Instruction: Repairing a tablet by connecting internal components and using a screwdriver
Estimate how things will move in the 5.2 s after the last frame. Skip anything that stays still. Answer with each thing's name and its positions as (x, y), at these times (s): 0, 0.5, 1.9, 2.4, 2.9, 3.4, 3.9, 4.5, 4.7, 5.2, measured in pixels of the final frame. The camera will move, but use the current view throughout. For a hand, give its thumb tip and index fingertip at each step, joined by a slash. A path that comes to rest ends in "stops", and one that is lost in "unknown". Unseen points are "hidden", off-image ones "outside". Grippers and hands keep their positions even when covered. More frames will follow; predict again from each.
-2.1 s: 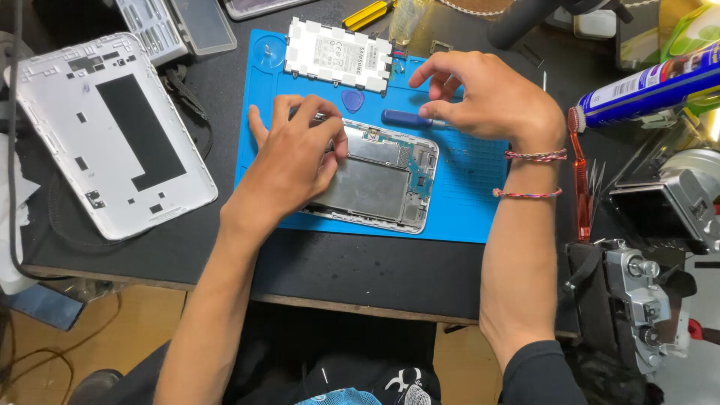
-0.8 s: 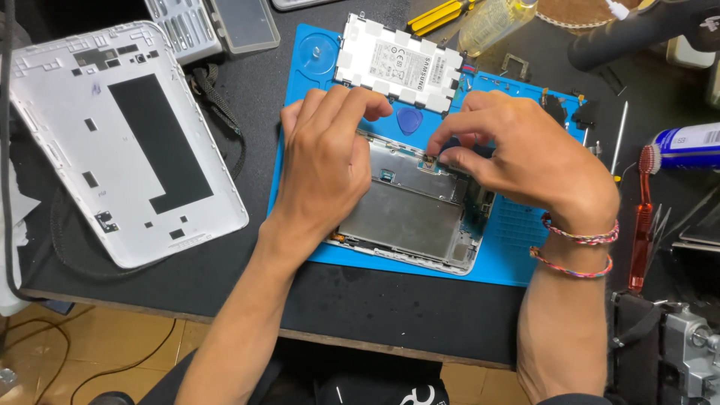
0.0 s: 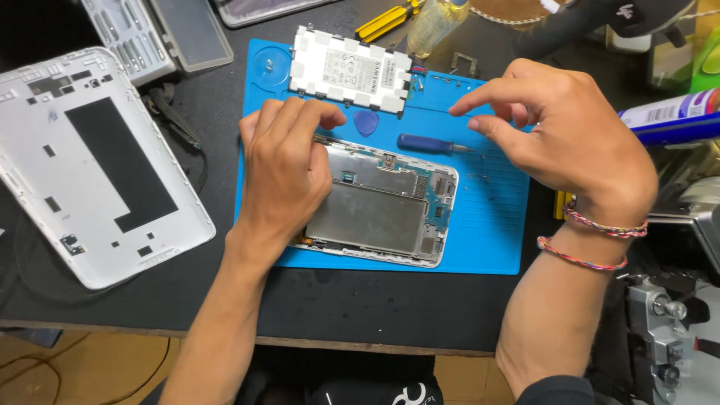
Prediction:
thin metal pry tool with dark grip: hidden hidden (559, 154) (559, 154) (559, 154) (603, 157) (520, 176) (387, 178) (378, 178) (375, 178)
left hand: (301, 151)/(339, 126) (325, 153)/(360, 146) (342, 170)/(389, 156) (429, 215)/(449, 202) (452, 222)/(475, 212) (447, 221)/(471, 212) (357, 149)/(392, 140) (324, 140)/(354, 131) (320, 139)/(352, 133) (327, 138)/(353, 131)
right hand: (479, 121)/(456, 116) (472, 136)/(453, 131) (409, 169)/(400, 151) (609, 132)/(619, 122) (553, 163)/(564, 163) (594, 152)/(596, 152) (495, 169)/(497, 170) (380, 179)/(384, 172) (369, 178)/(375, 172) (364, 177)/(373, 174)

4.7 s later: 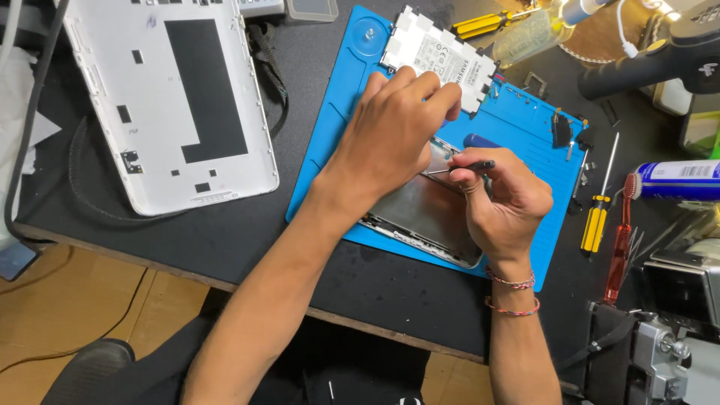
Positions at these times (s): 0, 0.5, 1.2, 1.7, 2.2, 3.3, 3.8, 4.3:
thin metal pry tool with dark grip: (464, 168) (460, 167) (455, 169) (620, 165) (627, 195) (602, 170) (549, 174) (532, 164)
left hand: (403, 120)/(444, 120) (408, 121)/(444, 118) (413, 122)/(444, 121) (456, 156)/(489, 160) (475, 179)/(495, 188) (476, 176)/(489, 187) (445, 143)/(467, 153) (435, 126)/(454, 134)
right hand: (456, 165)/(458, 162) (451, 164)/(455, 164) (464, 162)/(444, 166) (607, 162)/(620, 165) (622, 184)/(631, 191) (594, 187)/(589, 198) (563, 183)/(564, 180) (543, 159)/(536, 155)

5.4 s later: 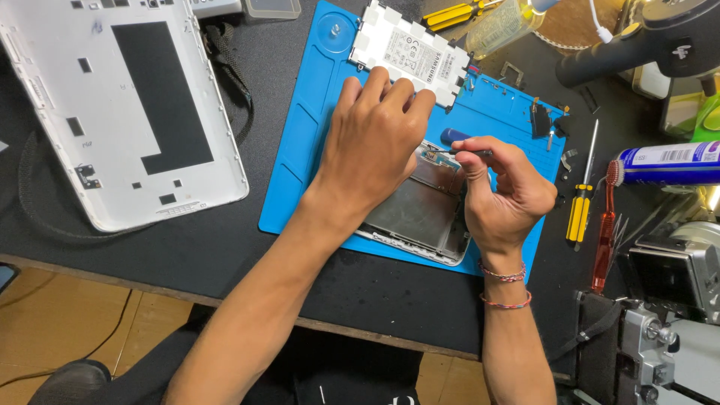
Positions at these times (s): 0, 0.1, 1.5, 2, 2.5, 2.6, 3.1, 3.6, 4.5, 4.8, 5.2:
thin metal pry tool with dark grip: (467, 153) (467, 153) (450, 159) (440, 160) (441, 159) (441, 159) (440, 159) (481, 151) (588, 164) (560, 178) (560, 178)
left hand: (392, 120)/(413, 113) (392, 118)/(411, 114) (387, 119)/(408, 112) (386, 120)/(405, 116) (389, 122)/(408, 117) (388, 119)/(407, 115) (387, 121)/(407, 114) (406, 170)/(418, 140) (418, 189)/(429, 178) (380, 168)/(400, 151) (323, 201)/(358, 192)
right hand: (463, 145)/(466, 148) (462, 145)/(465, 147) (448, 155)/(452, 154) (430, 158)/(435, 159) (430, 159)/(436, 157) (430, 160)/(435, 158) (430, 155)/(434, 159) (497, 150)/(500, 146) (659, 161)/(661, 154) (497, 195)/(499, 196) (468, 195)/(468, 194)

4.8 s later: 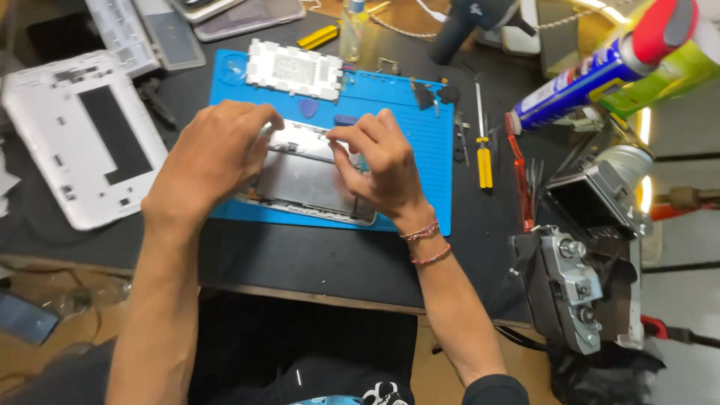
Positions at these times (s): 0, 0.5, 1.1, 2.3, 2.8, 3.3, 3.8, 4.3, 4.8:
blue-handled screwdriver: (349, 120) (349, 120) (349, 120) (256, 102) (266, 85) (281, 100) (287, 98) (278, 55) (252, 126)
left hand: (259, 142)/(274, 128) (229, 179)/(252, 166) (224, 173)/(251, 167) (168, 183)/(174, 145) (233, 175)/(218, 170) (245, 178)/(237, 167) (245, 183)/(226, 155) (182, 169)/(190, 164) (138, 168)/(166, 158)
right hand: (338, 138)/(335, 136) (332, 148)/(324, 145) (364, 119)/(360, 106) (211, 111)/(204, 68) (223, 86)/(213, 60) (247, 103)/(233, 84) (253, 104)/(239, 84) (232, 61)/(233, 33) (207, 150)/(207, 119)

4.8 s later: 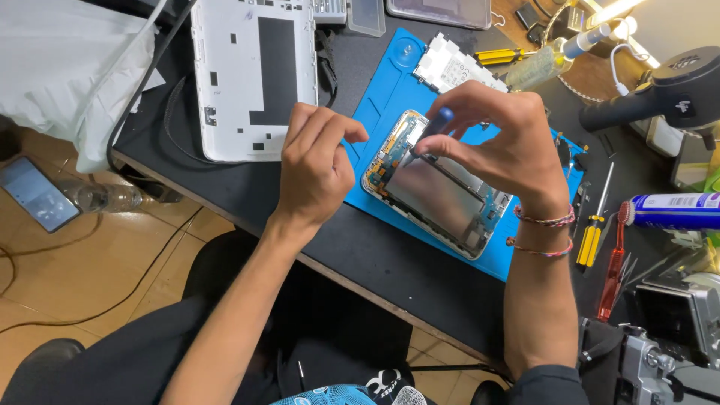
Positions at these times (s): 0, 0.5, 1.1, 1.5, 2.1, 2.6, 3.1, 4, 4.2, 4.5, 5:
blue-handled screwdriver: (430, 133) (404, 134) (398, 139) (393, 151) (395, 151) (371, 150) (350, 158) (367, 155) (371, 155) (369, 156) (390, 171)
left hand: (324, 136)/(360, 139) (332, 137)/(358, 153) (334, 136)/(357, 151) (335, 142)/(359, 154) (330, 142)/(351, 152) (309, 134)/(331, 146) (306, 136)/(328, 140) (315, 151)/(329, 154) (316, 149)/(336, 153) (312, 150)/(334, 150) (377, 203)/(354, 173)
right hand: (416, 152)/(431, 122) (390, 150)/(414, 126) (374, 151)/(417, 139) (395, 153)/(389, 151) (383, 159)/(409, 148) (386, 157)/(402, 153) (374, 162)/(398, 171) (383, 158)/(384, 161) (372, 154)/(391, 161) (381, 155)/(393, 156) (402, 173)/(401, 159)

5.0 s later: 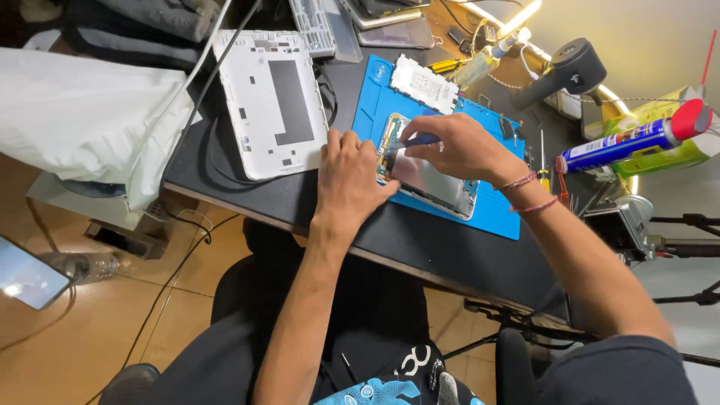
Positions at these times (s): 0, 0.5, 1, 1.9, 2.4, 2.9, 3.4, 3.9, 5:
opened tablet body: (428, 168) (428, 168) (428, 168) (426, 172) (429, 175) (435, 196) (444, 198) (443, 192) (421, 181)
blue-handled screwdriver: (414, 142) (472, 144) (474, 144) (480, 148) (480, 148) (480, 148) (480, 148) (480, 148) (497, 86)
left hand: (390, 184)/(368, 163) (388, 187)/(371, 157) (389, 180)/(375, 149) (397, 192)/(378, 148) (399, 193)/(379, 151) (405, 192)/(405, 148) (423, 179)/(413, 152) (431, 178)/(429, 155) (413, 149)/(426, 105)
right hand: (409, 152)/(405, 143) (453, 145)/(450, 133) (453, 145)/(451, 133) (425, 204)/(441, 150) (424, 217)/(438, 147) (418, 231)/(459, 176) (427, 214)/(476, 187) (429, 198)/(471, 180) (474, 88)/(474, 88)

